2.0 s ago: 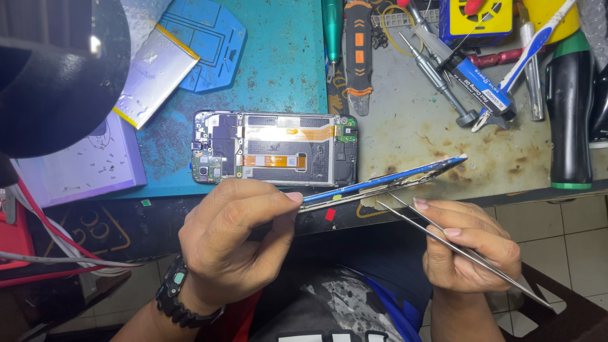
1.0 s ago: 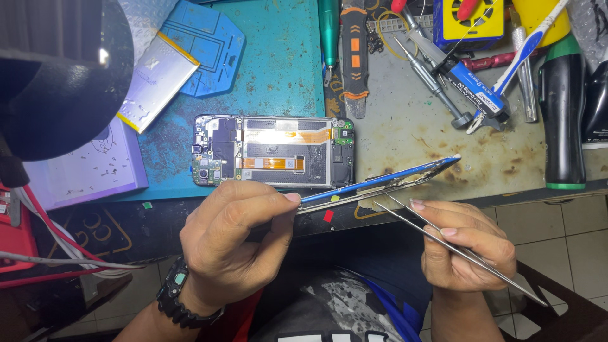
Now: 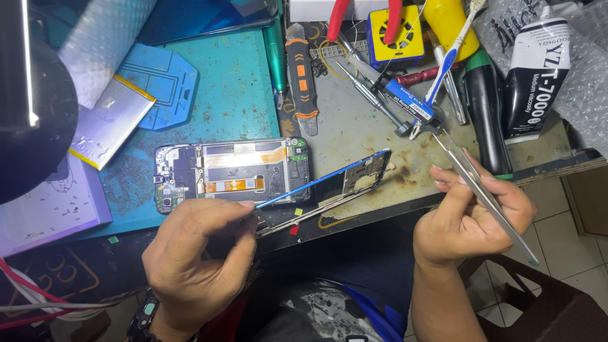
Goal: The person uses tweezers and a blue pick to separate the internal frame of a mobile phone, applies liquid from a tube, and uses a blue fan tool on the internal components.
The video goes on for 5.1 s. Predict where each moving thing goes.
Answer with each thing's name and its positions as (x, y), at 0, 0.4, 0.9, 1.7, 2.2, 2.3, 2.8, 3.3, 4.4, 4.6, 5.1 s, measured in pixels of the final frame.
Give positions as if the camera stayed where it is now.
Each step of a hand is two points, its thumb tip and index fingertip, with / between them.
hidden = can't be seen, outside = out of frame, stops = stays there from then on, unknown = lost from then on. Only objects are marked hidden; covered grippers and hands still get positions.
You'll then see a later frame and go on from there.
metal tweezers: (485, 197) (483, 193) (486, 195) (488, 194) (488, 192) (488, 193) (494, 197) (493, 195) (486, 203) (486, 215) (482, 190)
right hand: (478, 169)/(493, 178) (471, 166)/(489, 173) (478, 169)/(494, 178) (481, 171)/(499, 179) (477, 165)/(494, 175) (478, 165)/(496, 175) (486, 174)/(508, 182) (485, 173)/(505, 181) (479, 182)/(498, 190) (476, 192)/(498, 199) (477, 167)/(489, 176)

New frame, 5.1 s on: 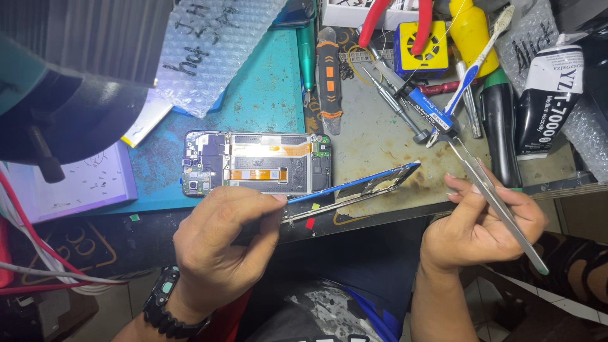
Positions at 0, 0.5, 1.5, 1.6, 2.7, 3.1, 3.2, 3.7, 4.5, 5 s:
metal tweezers: (497, 204) (496, 203) (425, 251) (422, 249) stops
left hand: (277, 210)/(273, 201) (276, 210)/(272, 200) (281, 214)/(285, 207) stops
right hand: (493, 182)/(505, 191) (490, 181)/(504, 189) (407, 227)/(432, 230) (402, 226)/(428, 227) (395, 223)/(422, 222) stops

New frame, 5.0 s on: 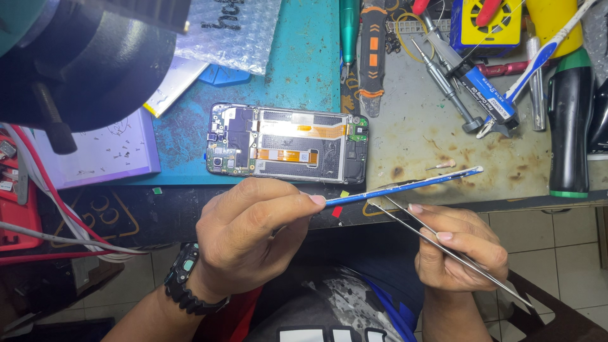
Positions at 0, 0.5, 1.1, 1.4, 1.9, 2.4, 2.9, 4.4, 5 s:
blue-edged phone frame: (390, 190) (391, 190) (389, 190) (389, 188) (389, 188) (388, 188) (388, 188) (404, 211) (405, 216)
metal tweezers: (449, 252) (449, 253) (448, 253) (448, 253) (449, 253) (450, 252) (454, 253) (473, 263) (471, 263)
left hand: (308, 203)/(313, 199) (308, 204)/(313, 199) (309, 203)/(312, 199) (308, 204)/(310, 197) (308, 202)/(310, 197) (307, 201)/(309, 197) (308, 200)/(309, 196) (319, 222)/(322, 228) (319, 230)/(323, 238)
right hand: (427, 226)/(457, 227) (427, 226)/(457, 228) (425, 225)/(456, 229) (424, 225)/(455, 229) (422, 224)/(453, 228) (425, 224)/(455, 226) (429, 225)/(459, 228) (443, 241)/(470, 241) (442, 243)/(468, 243)

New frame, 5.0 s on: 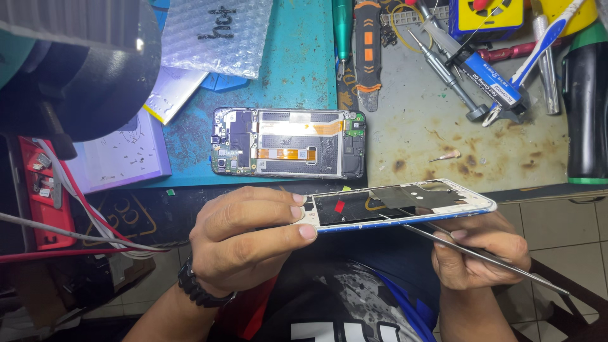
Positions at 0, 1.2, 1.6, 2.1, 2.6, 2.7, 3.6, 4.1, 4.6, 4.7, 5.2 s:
blue-edged phone frame: (391, 204) (327, 203) (327, 203) (329, 197) (338, 187) (337, 188) (338, 191) (338, 185) (348, 181) (348, 184) (348, 188)
small dispensing needle tip: (447, 156) (447, 156) (447, 156) (444, 158) (447, 160) (448, 163) (513, 143) (522, 139) (533, 138) stops
left hand: (310, 222)/(308, 229) (268, 206)/(261, 199) (265, 205)/(257, 198) (268, 202)/(257, 194) (271, 200)/(260, 191) (271, 201)/(259, 191) (273, 201)/(263, 192) (280, 201)/(274, 185) (286, 201)/(279, 184) stops
right hand: (445, 233)/(474, 233) outside outside (457, 179)/(459, 167) (468, 182)/(463, 168) (469, 179)/(466, 167) (522, 153)/(528, 159) (527, 150)/(538, 148) (588, 158)/(607, 148) outside outside

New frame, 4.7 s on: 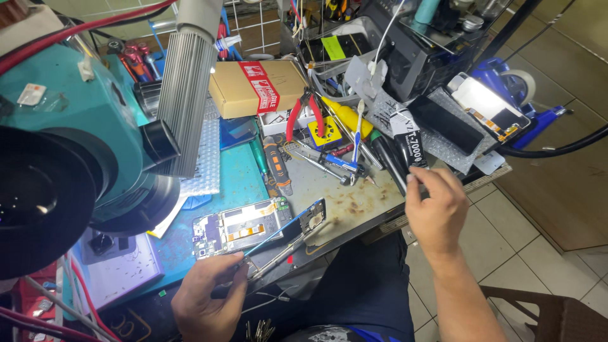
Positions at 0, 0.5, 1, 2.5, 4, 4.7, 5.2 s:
yellow and blue fan tool: (325, 133) (325, 133) (325, 133) (334, 125) (376, 175) (368, 201) (308, 232)
right hand: (412, 176)/(414, 169) (436, 167)/(442, 157) (412, 181)/(415, 173) (343, 143)/(324, 100) (395, 167)/(367, 155) (373, 215)/(363, 195) (304, 248)/(315, 220)

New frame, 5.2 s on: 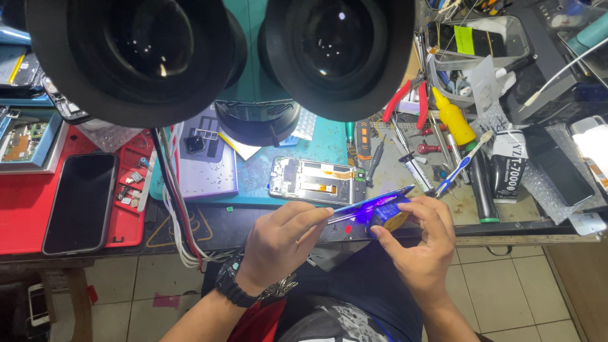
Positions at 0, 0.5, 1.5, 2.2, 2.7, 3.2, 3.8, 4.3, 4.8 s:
blue-edged phone frame: (361, 207) (354, 202) (343, 202) (352, 205) stops
blue-labeled syringe tube: (417, 171) (417, 171) (417, 171) (417, 171) (421, 175) (484, 201) (385, 283) (352, 262) (365, 268)
left hand: (323, 225)/(328, 209) (320, 221)/(325, 203) (321, 218)/(311, 183) (322, 223)/(308, 190) (315, 222)/(305, 200) (335, 248)/(325, 233) (382, 307)/(394, 273) (354, 274)/(364, 255) (368, 281)/(374, 257)
right hand: (376, 227)/(401, 206) (360, 233)/(404, 199) (363, 236)/(401, 201) (412, 223)/(437, 201) (423, 186)/(436, 177) (487, 218)/(497, 202) (459, 298)/(457, 311) (464, 197)/(469, 190) (447, 233)/(452, 231)

